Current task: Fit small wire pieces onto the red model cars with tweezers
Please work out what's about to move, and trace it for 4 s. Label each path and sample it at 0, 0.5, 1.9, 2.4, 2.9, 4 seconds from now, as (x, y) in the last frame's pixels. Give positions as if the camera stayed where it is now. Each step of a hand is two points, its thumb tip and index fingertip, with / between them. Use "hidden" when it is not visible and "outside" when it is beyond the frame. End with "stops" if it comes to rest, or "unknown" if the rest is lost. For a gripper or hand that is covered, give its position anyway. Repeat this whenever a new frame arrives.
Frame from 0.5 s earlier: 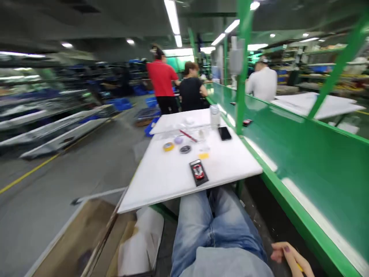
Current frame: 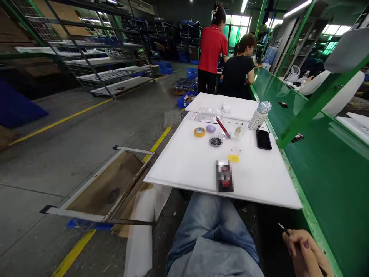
black tweezers with yellow band: (297, 243) (273, 145) outside outside (269, 172) (249, 143)
right hand: (301, 231)/(288, 227) (255, 144)/(253, 149) outside outside (293, 173)/(261, 170) (236, 146)/(238, 146)

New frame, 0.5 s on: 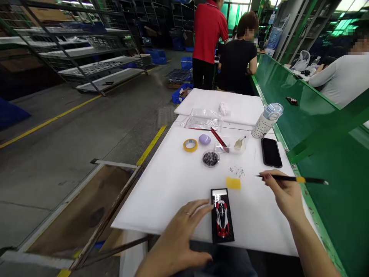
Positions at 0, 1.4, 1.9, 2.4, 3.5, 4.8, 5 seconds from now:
red and white model car on black base: (222, 216) (222, 216) (222, 216) (222, 216) (224, 213) (222, 206) (222, 206)
black tweezers with yellow band: (291, 178) outside outside (285, 224) (253, 165) (254, 161) (253, 161)
right hand: (263, 175)/(260, 177) outside outside (332, 246)/(271, 213) (236, 166)/(238, 167) (236, 164)/(246, 166) (234, 165)/(244, 166)

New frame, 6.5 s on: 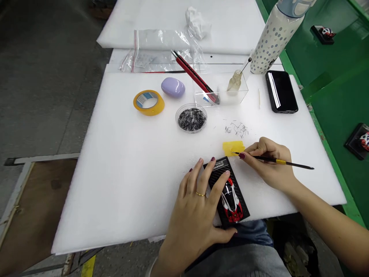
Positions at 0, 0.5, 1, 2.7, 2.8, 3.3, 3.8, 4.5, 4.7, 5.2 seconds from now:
red and white model car on black base: (228, 193) (238, 197) (244, 196) (242, 196) (242, 196) (242, 196) (242, 196) (241, 192) (242, 192) (266, 193)
black tweezers with yellow band: (274, 160) (303, 207) (316, 234) hidden (305, 221) (304, 222) (311, 216) (287, 204) (287, 204) (315, 217)
tiny black wire piece: (234, 152) (248, 175) hidden hidden hidden hidden hidden hidden hidden hidden
left hand: (230, 223)/(227, 174) (255, 236)/(226, 169) (273, 232)/(232, 170) (267, 231)/(233, 170) (269, 231)/(233, 170) (270, 232)/(233, 170) (266, 233)/(233, 170) (259, 228)/(233, 167) (259, 226)/(233, 167) (284, 214)/(257, 176)
right hand: (240, 154)/(256, 161) (270, 186)/(285, 202) (272, 202)/(296, 226) unknown

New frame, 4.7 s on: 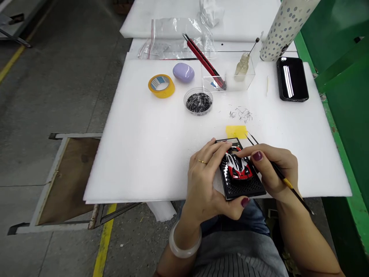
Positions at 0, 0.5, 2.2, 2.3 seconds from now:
red and white model car on black base: (239, 168) (263, 173) outside outside
red and white model car on black base: (354, 130) (354, 130) outside hidden
black tweezers with yellow band: (280, 174) (310, 197) outside outside
left hand: (252, 196)/(233, 145) (281, 196)/(255, 154) unknown
right hand: (252, 152)/(238, 157) (276, 185)/(273, 177) outside outside

